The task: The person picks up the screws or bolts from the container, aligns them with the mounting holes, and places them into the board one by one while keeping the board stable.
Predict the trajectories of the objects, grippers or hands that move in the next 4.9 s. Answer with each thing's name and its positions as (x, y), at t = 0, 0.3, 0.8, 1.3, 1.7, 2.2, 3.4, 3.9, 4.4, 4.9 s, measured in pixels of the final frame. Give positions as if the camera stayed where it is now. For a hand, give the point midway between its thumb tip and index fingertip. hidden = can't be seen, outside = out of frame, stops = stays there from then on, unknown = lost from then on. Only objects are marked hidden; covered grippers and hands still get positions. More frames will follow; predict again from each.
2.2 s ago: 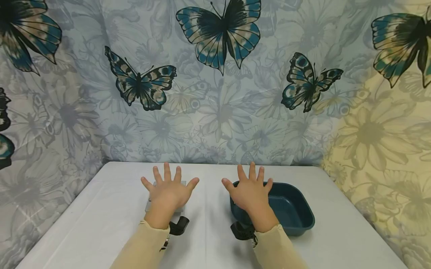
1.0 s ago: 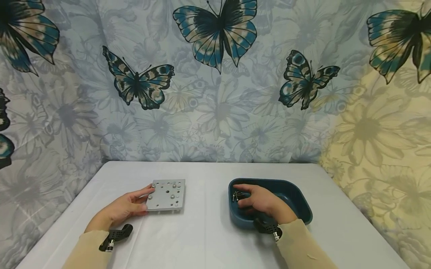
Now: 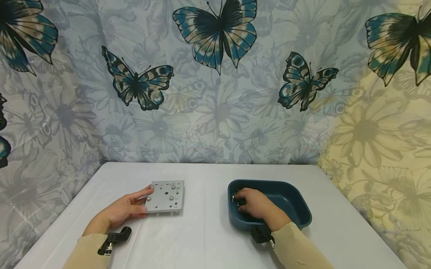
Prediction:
silver socket screw: hidden hidden hidden (241, 186) (244, 182) (212, 171) (156, 202) (155, 203) (156, 203) (156, 207)
right hand: (242, 205) (243, 205) (244, 202) (246, 187) (250, 178) (218, 168) (160, 197) (159, 200) (160, 201) (196, 169)

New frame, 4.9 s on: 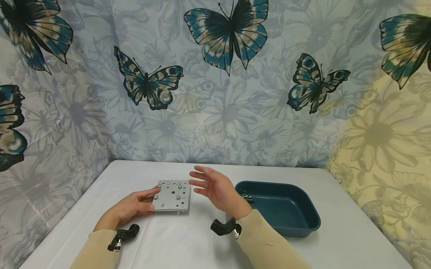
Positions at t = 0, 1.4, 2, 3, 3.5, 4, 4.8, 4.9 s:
black bolt: hidden hidden hidden (257, 184) (238, 168) (194, 184) (179, 201) (178, 201)
right hand: (203, 169) (257, 206) (258, 208) (264, 183) (244, 166) (198, 181) (183, 199) (182, 200)

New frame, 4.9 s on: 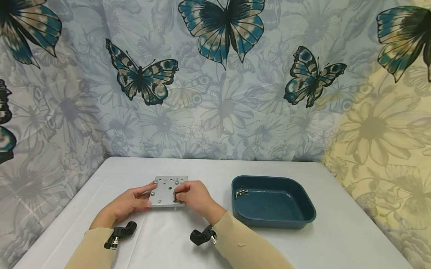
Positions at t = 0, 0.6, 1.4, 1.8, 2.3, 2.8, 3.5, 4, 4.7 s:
right hand: (179, 196) (180, 198) (183, 196) (221, 170) (247, 189) (243, 197) (243, 202) (242, 202) (247, 186)

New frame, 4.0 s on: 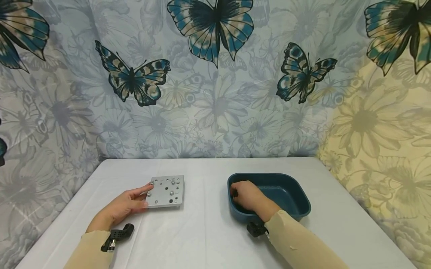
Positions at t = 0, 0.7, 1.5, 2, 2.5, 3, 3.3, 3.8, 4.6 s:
thick silver bolt: hidden (238, 184) (219, 166) (189, 172) (172, 180) (167, 184) stops
right hand: (238, 199) (242, 183) (223, 167) (194, 171) (176, 178) (172, 182) stops

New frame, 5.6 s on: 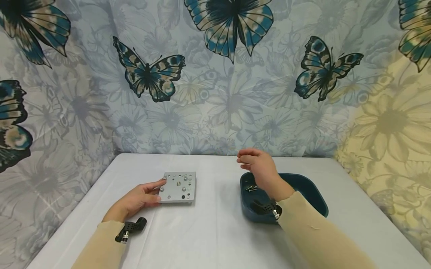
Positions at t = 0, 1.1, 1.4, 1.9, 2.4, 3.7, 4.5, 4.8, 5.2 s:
thin silver screw: hidden hidden hidden hidden hidden (255, 184) (266, 175) (256, 168) (223, 170)
right hand: (244, 155) (261, 191) (258, 193) (257, 197) (258, 198) (261, 183) (270, 169) (261, 165) (229, 165)

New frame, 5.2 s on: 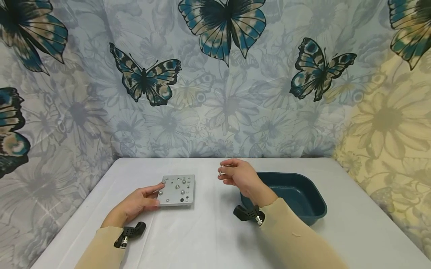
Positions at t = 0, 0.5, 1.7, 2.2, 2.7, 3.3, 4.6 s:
thin silver screw: (221, 172) (192, 186) (187, 195) stops
right hand: (227, 166) (196, 184) (192, 192) (237, 167) (259, 189) (256, 194) (256, 196)

